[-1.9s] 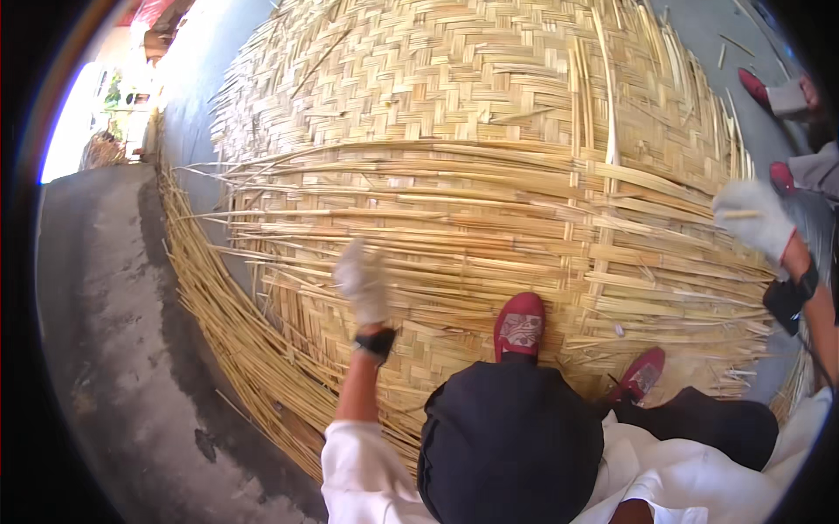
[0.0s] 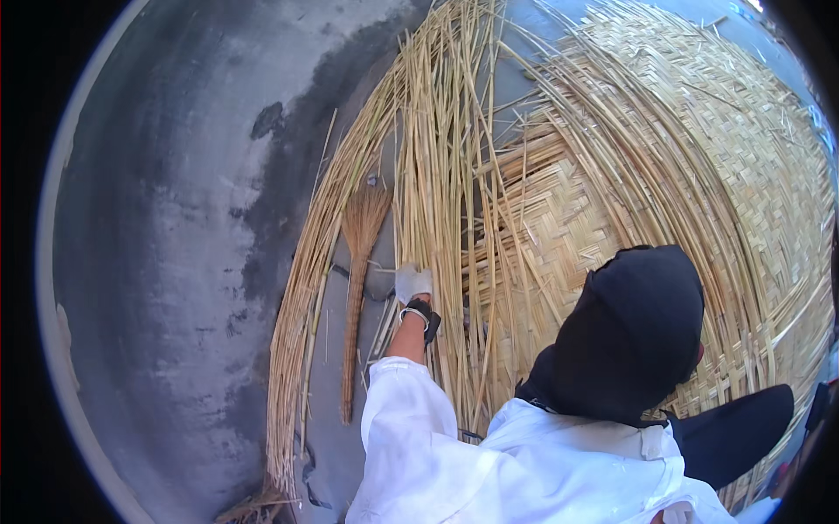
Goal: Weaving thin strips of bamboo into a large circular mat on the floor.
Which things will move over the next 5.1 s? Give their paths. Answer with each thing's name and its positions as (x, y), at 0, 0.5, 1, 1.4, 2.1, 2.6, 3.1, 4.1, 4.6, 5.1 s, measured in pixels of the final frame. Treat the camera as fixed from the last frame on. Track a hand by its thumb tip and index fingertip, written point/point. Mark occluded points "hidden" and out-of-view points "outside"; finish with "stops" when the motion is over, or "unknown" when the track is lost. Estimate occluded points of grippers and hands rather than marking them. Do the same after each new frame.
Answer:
long thin bamboo strip: hidden (402, 218) (820, 254) hidden (786, 223) (750, 241) (766, 263) (743, 258) (743, 252) (763, 261)
left hand: (424, 268)/(415, 268) (408, 243)/(411, 244) (791, 230)/(817, 218) (758, 111)/(764, 89) (774, 208)/(778, 198) (768, 257)/(765, 262) (772, 272)/(769, 277) (765, 275)/(760, 279) (772, 267)/(768, 269) (768, 266)/(763, 265)

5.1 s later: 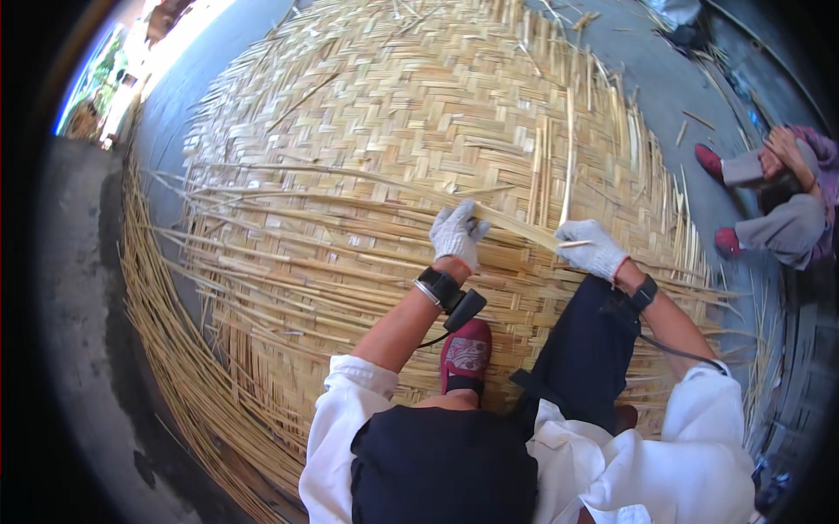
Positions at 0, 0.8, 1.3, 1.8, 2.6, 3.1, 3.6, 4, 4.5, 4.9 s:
long thin bamboo strip: (459, 204) (450, 184) (452, 183) (453, 188) (481, 206) (479, 205) (461, 201) (471, 211) (470, 215) (467, 221)
left hand: (470, 202)/(465, 205) (492, 149)/(488, 155) (488, 149)/(484, 153) (486, 157)/(483, 156) (522, 211)/(514, 212) (518, 215)/(513, 215) (499, 202)/(494, 200) (506, 204)/(499, 202) (513, 209)/(508, 207) (512, 261)/(523, 240)
right hand: (562, 244)/(562, 239) (541, 184)/(546, 176) (544, 172)/(547, 173) (548, 171)/(550, 168) (608, 223)/(606, 213) (574, 219)/(579, 219) (576, 222)/(581, 223) (565, 223)/(572, 223) (568, 228)/(574, 228) (560, 228)/(561, 224)

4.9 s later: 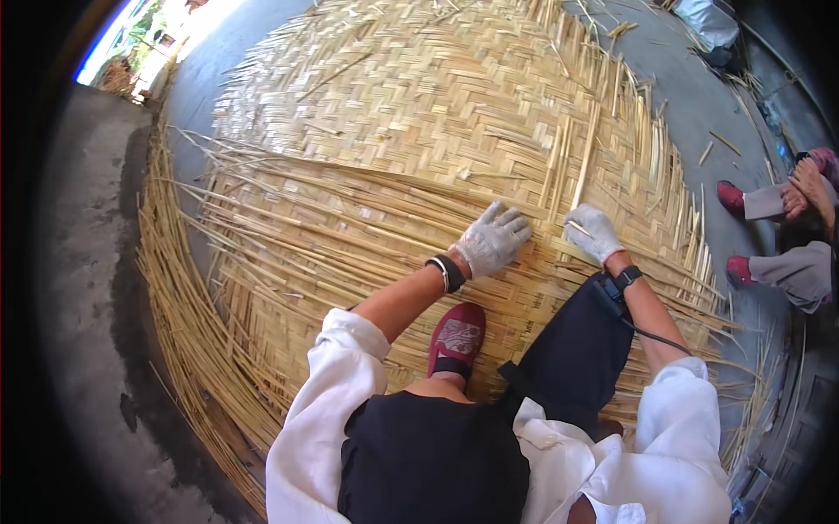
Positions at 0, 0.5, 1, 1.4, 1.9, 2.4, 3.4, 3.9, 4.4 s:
long thin bamboo strip: (478, 210) (280, 312) stops
left hand: (516, 252)/(529, 233) (296, 347)/(290, 339) (277, 443)/(279, 442) (287, 427)/(289, 429) (270, 424)/(274, 423) (285, 431)/(285, 432) (286, 446)/(286, 448) (286, 456)/(287, 460) (283, 456)/(287, 455)
right hand: (569, 227)/(571, 224) (598, 210)/(599, 208) (604, 235)/(604, 244) (619, 235)/(620, 241) (615, 233)/(613, 239) (615, 229)/(613, 235) stops

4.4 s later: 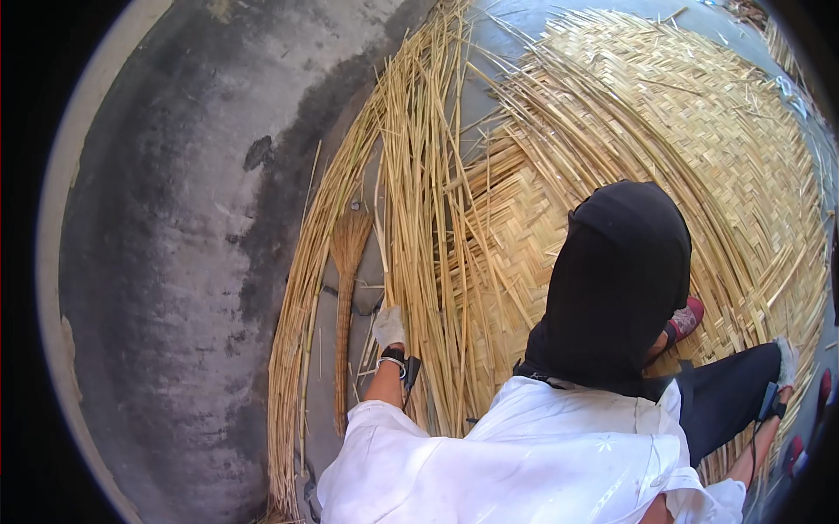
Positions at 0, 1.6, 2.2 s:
long wide bamboo strip: hidden (429, 272) (426, 252)
left hand: (398, 306)/(397, 309) (438, 303)/(437, 306) (440, 272)/(440, 278)

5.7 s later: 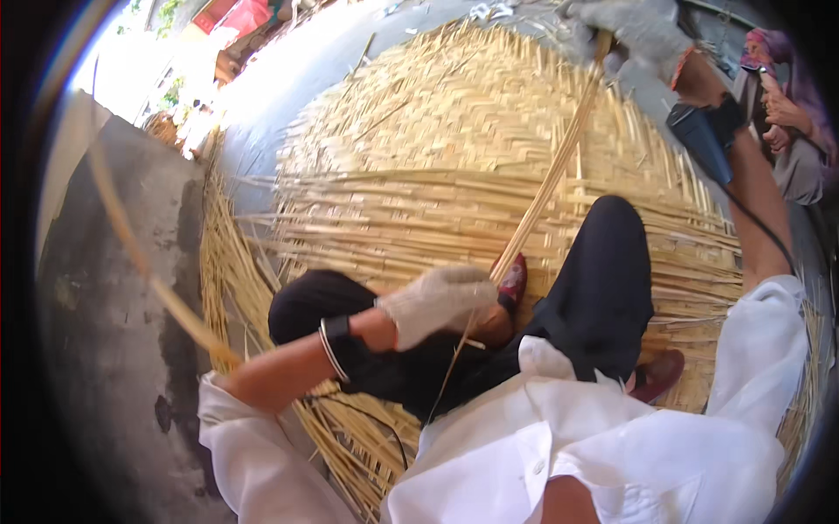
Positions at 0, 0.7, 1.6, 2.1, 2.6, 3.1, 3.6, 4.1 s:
long wide bamboo strip: (505, 262) hidden (305, 136) (473, 140) (565, 124) (565, 158) (565, 170) (570, 164)
left hand: (491, 285)/(494, 284) (333, 198)/(335, 199) (332, 283)/(332, 273) (387, 159)/(398, 159) (495, 116)/(503, 105) (473, 138)/(476, 132) (466, 144)/(467, 139) (475, 138)/(480, 137)
right hand: (573, 16)/(564, 19) (499, 7)/(499, 28) (565, 100)/(580, 100) (673, 179)/(673, 176) (711, 196)/(708, 198) (695, 200)/(693, 195) (686, 198)/(683, 203) (693, 207)/(689, 206)

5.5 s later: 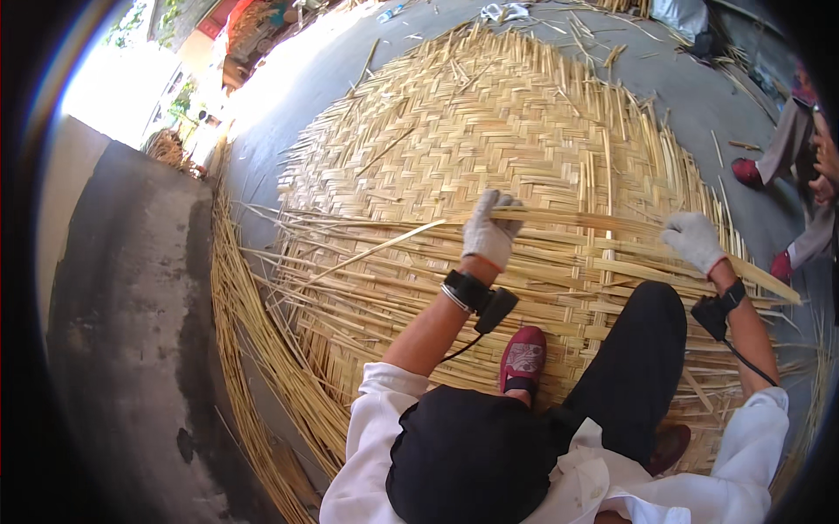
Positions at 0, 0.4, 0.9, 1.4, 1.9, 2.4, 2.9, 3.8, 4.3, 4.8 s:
long wide bamboo strip: (518, 214) (509, 202) (546, 220) (568, 234) (566, 229) (576, 232) (561, 240) (554, 244) (554, 258) (557, 244)
left hand: (495, 194)/(505, 192) (486, 175)/(490, 176) (570, 206)/(565, 194) (579, 203)/(579, 200) (574, 194)/(578, 196) (583, 206)/(585, 209) (580, 221)/(579, 224) (564, 216)/(560, 219) (566, 231)/(563, 225) (581, 256)/(590, 234)
right hand: (667, 237)/(670, 234) (663, 241)/(671, 240) (625, 208)/(622, 207) (612, 209)/(619, 208) (594, 194)/(593, 198) (626, 181)/(622, 176) (631, 215)/(631, 218) (624, 230)/(624, 233) (623, 235)/(624, 235) (614, 222)/(617, 222)

